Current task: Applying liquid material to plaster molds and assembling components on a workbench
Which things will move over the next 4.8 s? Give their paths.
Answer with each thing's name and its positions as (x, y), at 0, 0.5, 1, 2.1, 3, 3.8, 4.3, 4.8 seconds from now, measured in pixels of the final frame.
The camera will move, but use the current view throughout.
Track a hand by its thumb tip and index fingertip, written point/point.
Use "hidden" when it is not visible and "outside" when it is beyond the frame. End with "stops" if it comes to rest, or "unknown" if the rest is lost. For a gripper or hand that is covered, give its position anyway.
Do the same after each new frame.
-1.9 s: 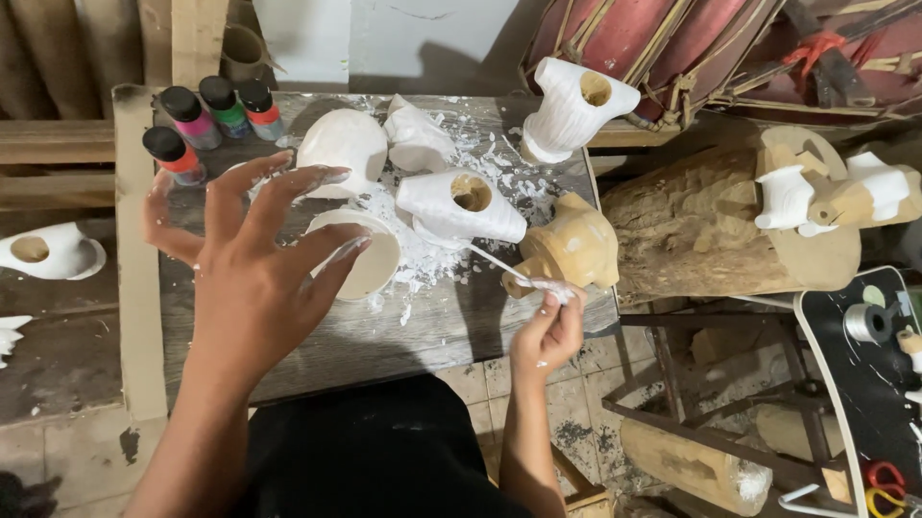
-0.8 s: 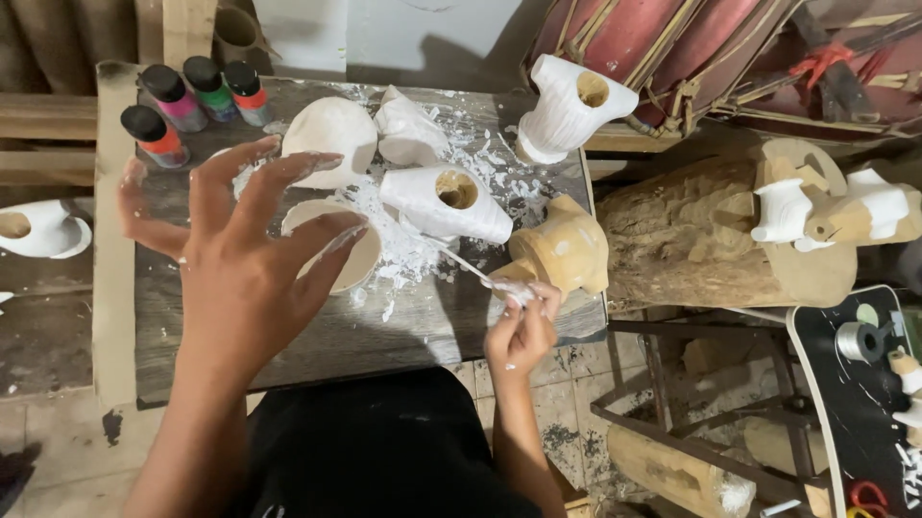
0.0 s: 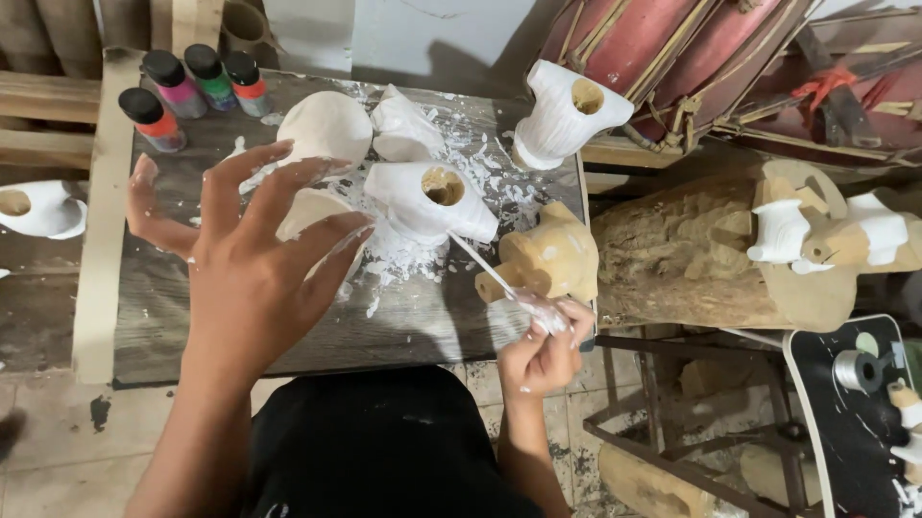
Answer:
white-coated wooden puppet torso: (431, 203) (431, 203) (431, 203) (421, 191) (410, 174) (421, 216) (413, 198) (413, 198)
thin paint-covered brush: (497, 276) (485, 274) (497, 265) (494, 250) (479, 244) (480, 270) (530, 262) (382, 245)
left hand: (360, 221)/(359, 232) (381, 236)/(396, 238) (443, 205)/(422, 215) (486, 118)/(407, 118) (445, 118)/(440, 108) (499, 185)/(425, 191) (490, 163)/(391, 206) (264, 232)/(266, 196)
right hand: (540, 321)/(533, 307) (513, 298)/(505, 298) (527, 287)/(515, 279) (531, 274)/(508, 266) (505, 256)/(498, 262) (503, 280)/(495, 286) (577, 270)/(561, 269) (406, 254)/(396, 245)

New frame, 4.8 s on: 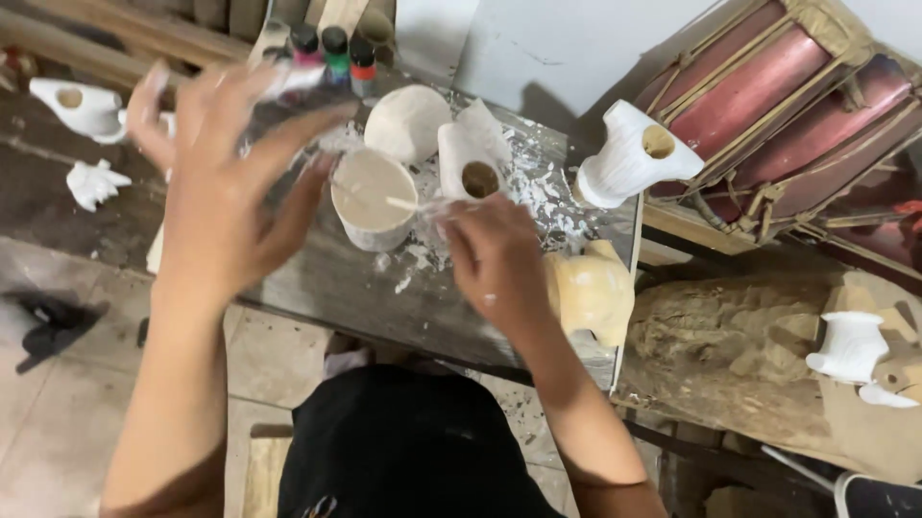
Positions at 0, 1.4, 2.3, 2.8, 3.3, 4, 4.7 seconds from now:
white-coated wooden puppet torso: (474, 165) (474, 165) (474, 165) (474, 165) (467, 165) (439, 149) (433, 154)
thin paint-covered brush: (429, 209) (523, 255) (548, 244) (563, 254) (530, 239) (524, 225) (490, 195)
left hand: (336, 148)/(348, 110) (400, 120)/(406, 109) (451, 256)/(440, 195) (480, 253)/(469, 191) (459, 229)/(473, 181) (439, 186)/(465, 157) (434, 160)/(452, 86)
right hand: (449, 223)/(442, 213) (581, 294)/(566, 282) (618, 254)/(589, 265) (628, 264)/(604, 264) (572, 262)/(563, 275) (565, 249)/(553, 250) (517, 220)/(515, 213)

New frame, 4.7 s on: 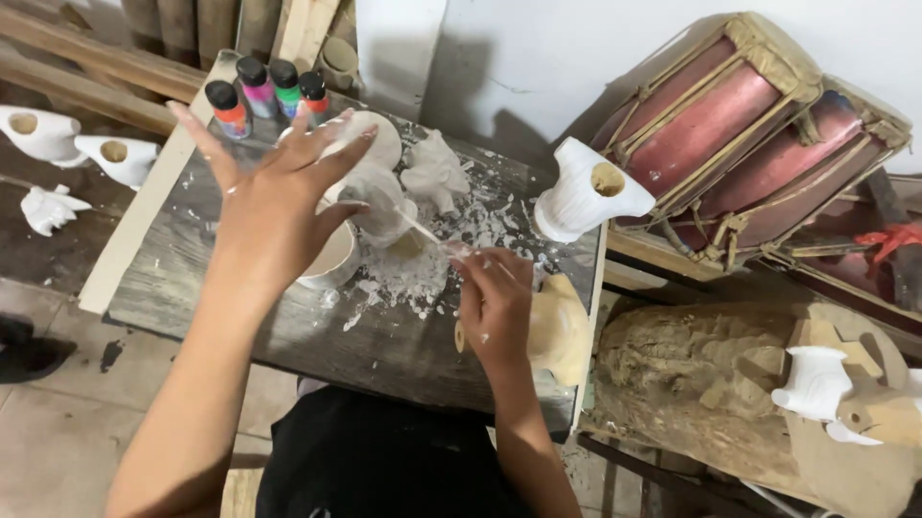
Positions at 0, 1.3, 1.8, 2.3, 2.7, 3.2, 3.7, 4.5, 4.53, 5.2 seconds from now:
white-coated wooden puppet torso: (370, 199) (310, 155) (335, 179) (354, 195) (398, 188) (426, 242) (430, 242) (421, 237) stops
thin paint-covered brush: (434, 239) (357, 221) hidden hidden hidden hidden hidden hidden hidden hidden
white cup of paint: (326, 255) (310, 227) (315, 237) stops
left hand: (365, 208)/(379, 135) (211, 127)/(241, 100) (198, 134)/(238, 113) (188, 126)/(229, 106) (196, 128)/(234, 108) (210, 133)/(249, 114) (214, 137)/(251, 117) (218, 139)/(250, 111) (217, 137)/(249, 110) (249, 138)/(250, 93)
right hand: (462, 264)/(460, 257) (363, 244)/(365, 248) (377, 244)/(402, 197) (394, 259)/(414, 220) (388, 245)/(436, 238) (400, 258)/(447, 254) (399, 256)/(456, 256) (377, 318)/(423, 312) (373, 329)/(416, 320) (398, 103)/(383, 81)

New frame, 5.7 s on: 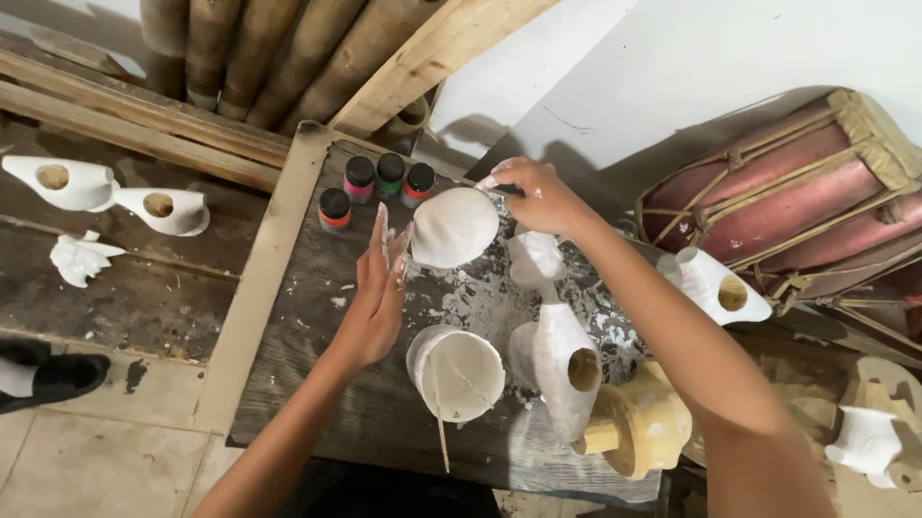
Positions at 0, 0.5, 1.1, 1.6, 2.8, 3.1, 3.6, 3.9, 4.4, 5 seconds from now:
white cup of paint: (458, 374) (458, 374) (458, 374) (458, 374) (458, 374) (458, 374) (458, 374) (440, 374) (429, 379) (426, 382)
rounded white puppet head: (454, 227) (470, 257) stops
left hand: (398, 266)/(382, 210) (415, 304)/(407, 241) (417, 296)/(420, 232) (400, 362)/(415, 286) (401, 439)/(417, 375) (427, 464)/(443, 402) (437, 412)/(423, 398) (419, 401)/(401, 402) (399, 414)/(383, 413) (391, 422)/(387, 417)
right hand: (506, 201)/(485, 184) (536, 230)/(519, 221) (565, 265)/(557, 246) (595, 378)/(587, 357) (577, 358)/(576, 340) (566, 356)/(574, 346) (580, 453)/(588, 432) (478, 474)/(491, 440) (450, 429)/(456, 421) (438, 413)/(456, 411)

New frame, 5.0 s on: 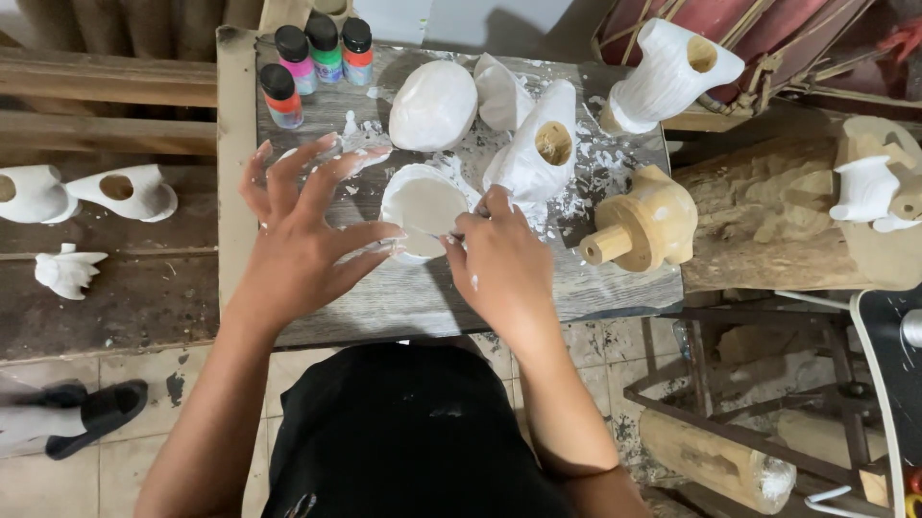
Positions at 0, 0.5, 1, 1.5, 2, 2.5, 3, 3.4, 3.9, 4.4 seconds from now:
thin paint-covered brush: (439, 237) (431, 225) (550, 241) (584, 225) (577, 244) (554, 248) (557, 249) (571, 251) (559, 247) (539, 249)
left hand: (401, 243)/(395, 239) (393, 227)/(385, 221) (389, 230)/(387, 214) (387, 226)/(381, 207) (388, 227)/(381, 205) (397, 240)/(385, 207) (423, 216)/(442, 174) (474, 205)/(503, 169) (461, 180)/(495, 168) (483, 160)/(466, 182)
right hand: (447, 241)/(464, 239) (443, 235)/(444, 231) (611, 262)/(606, 259) (649, 259)/(654, 250) (632, 287)/(637, 282) (596, 291)/(604, 285) (577, 278)/(575, 271) (596, 290)/(596, 282) (583, 294)/(581, 277) (562, 285)/(551, 280)

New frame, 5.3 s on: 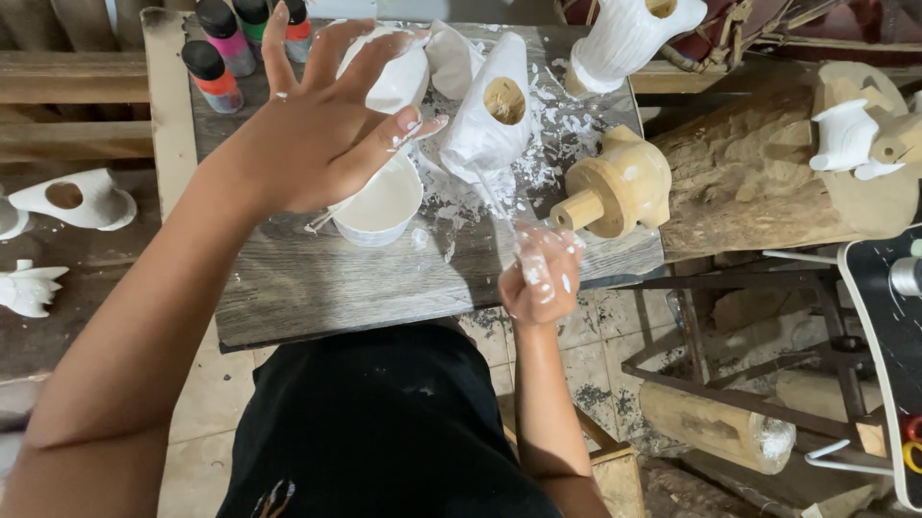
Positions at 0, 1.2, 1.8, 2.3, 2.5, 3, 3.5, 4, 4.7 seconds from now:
white-coated wooden puppet torso: (488, 112) (488, 112) (488, 112) (488, 112) (488, 112) (488, 112) (488, 112) (509, 100) (500, 130)
thin paint-covered brush: (504, 217) (495, 215) (507, 208) (539, 214) (542, 210) (546, 205) (580, 184) (650, 159) (636, 138)
left hand: (411, 117)/(383, 164) (397, 111)/(431, 126) (400, 105)/(437, 120) (400, 100)/(442, 115) (408, 103)/(448, 121) (383, 105)/(435, 115) (416, 115)/(447, 117) (550, 109)/(492, 127) (560, 82)/(484, 101)
right hand: (523, 250)/(516, 241) (520, 244)/(510, 231) (536, 236)/(530, 230) (578, 251)/(579, 243) (583, 252)/(573, 242) (587, 253)/(590, 234) (630, 229)/(630, 218) (725, 184)/(721, 185) (692, 139)/(685, 144)

